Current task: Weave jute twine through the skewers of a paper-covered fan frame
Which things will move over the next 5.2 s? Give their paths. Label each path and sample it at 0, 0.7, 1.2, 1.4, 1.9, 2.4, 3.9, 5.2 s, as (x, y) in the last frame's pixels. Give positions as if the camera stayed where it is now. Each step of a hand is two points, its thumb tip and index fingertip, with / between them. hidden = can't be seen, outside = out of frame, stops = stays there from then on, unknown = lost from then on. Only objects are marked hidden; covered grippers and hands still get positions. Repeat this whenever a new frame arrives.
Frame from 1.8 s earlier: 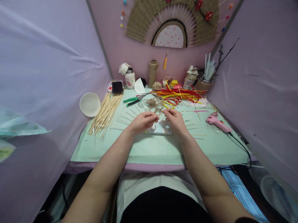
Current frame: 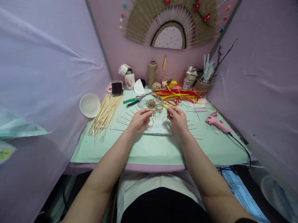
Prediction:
left hand: (154, 112)/(154, 112) (155, 113)/(153, 108) (159, 118)/(157, 111) (159, 116)/(156, 115) (158, 113)/(156, 118) (161, 120)/(160, 123) (154, 111)/(154, 114) (156, 114)/(157, 115)
right hand: (168, 108)/(168, 110) (170, 106)/(171, 104) (158, 113)/(158, 115) (161, 112)/(161, 114) (162, 112)/(161, 114) (162, 113)/(161, 114) (161, 112)/(161, 115) (166, 109)/(165, 111)

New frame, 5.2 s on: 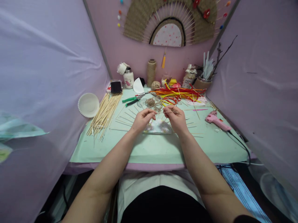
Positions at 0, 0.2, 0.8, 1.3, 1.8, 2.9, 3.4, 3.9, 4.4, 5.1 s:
left hand: (155, 113)/(157, 114) (158, 114)/(156, 115) (156, 111)/(154, 113) (157, 116)/(157, 118) (152, 112)/(153, 114) (153, 109)/(152, 116) (162, 127)/(157, 130) (156, 114)/(155, 112) (152, 108)/(151, 113) (152, 109)/(150, 114)
right hand: (165, 108)/(164, 110) (164, 109)/(162, 109) (157, 114)/(158, 115) (159, 112)/(160, 113) (159, 113)/(159, 114) (160, 112)/(160, 115) (160, 111)/(161, 114) (164, 110)/(165, 112) (163, 111)/(163, 112) (162, 112)/(162, 114)

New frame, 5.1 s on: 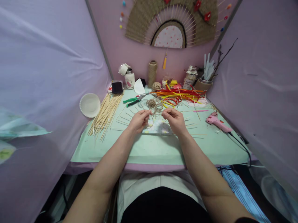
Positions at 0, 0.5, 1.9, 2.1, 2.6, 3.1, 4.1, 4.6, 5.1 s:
left hand: (153, 110)/(151, 114) (165, 130)/(164, 131) (158, 114)/(155, 114) (159, 115)/(155, 113) (158, 114)/(155, 115) (160, 118)/(157, 120) (152, 111)/(150, 112) (156, 115)/(156, 116) (160, 116)/(158, 118)
right hand: (163, 113)/(163, 115) (168, 108)/(168, 111) (157, 115)/(157, 116) (159, 113)/(158, 115) (159, 114)/(158, 115) (160, 116)/(156, 114) (155, 119)/(154, 119) (159, 114)/(158, 110) (167, 114)/(165, 113)

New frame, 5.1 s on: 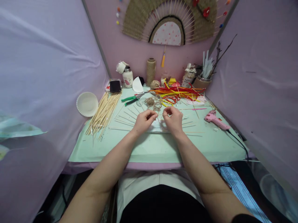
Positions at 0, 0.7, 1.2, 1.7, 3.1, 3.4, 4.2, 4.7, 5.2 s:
loose jute twine: (158, 115) (147, 110) (153, 109) (150, 108) (154, 112) (152, 113) (149, 111) (153, 111) (154, 109)
left hand: (158, 115)/(157, 117) (142, 103)/(141, 105) (152, 108)/(150, 110) (150, 109)/(149, 108) (157, 122)/(155, 123) (152, 114)/(150, 116) (148, 108)/(146, 111) (155, 118)/(153, 120) (153, 113)/(151, 114)
right hand: (165, 112)/(164, 112) (192, 129)/(195, 132) (221, 178)/(206, 158) (151, 107)/(150, 109) (157, 108)/(157, 109) (155, 115)/(156, 116) (153, 113)/(154, 114) (153, 110)/(153, 112) (158, 108)/(158, 109)

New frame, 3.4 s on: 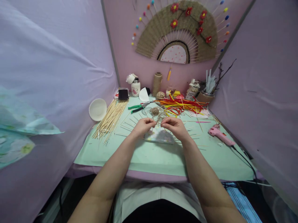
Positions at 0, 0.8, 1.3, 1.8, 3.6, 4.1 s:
left hand: (158, 123)/(156, 125) (155, 118)/(153, 120) (160, 127)/(159, 129) (159, 122)/(157, 123) (162, 126)/(164, 126) (162, 124)/(162, 122)
right hand: (161, 125)/(162, 126) (159, 122)/(160, 123) (159, 120)/(159, 121) (164, 118)/(164, 119) (171, 113)/(167, 116) (171, 114)/(168, 117)

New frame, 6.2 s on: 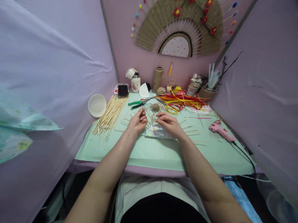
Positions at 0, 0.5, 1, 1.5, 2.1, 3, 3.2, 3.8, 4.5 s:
loose jute twine: (152, 118) (159, 115) (160, 115) (156, 115) (162, 116) (160, 116) stops
left hand: (144, 106)/(144, 110) (154, 110)/(153, 115) (153, 109)/(154, 114) (153, 111)/(151, 109) (163, 123)/(161, 118) (155, 116)/(158, 110) (155, 116)/(158, 107) (155, 115)/(158, 103) (160, 118)/(164, 110)
right hand: (157, 121)/(157, 123) (170, 111)/(168, 112) (176, 107)/(175, 114) (165, 112)/(167, 119) (180, 105)/(182, 111) (171, 108)/(173, 114) (167, 111)/(168, 116) (163, 114)/(161, 117) (160, 118)/(159, 116)

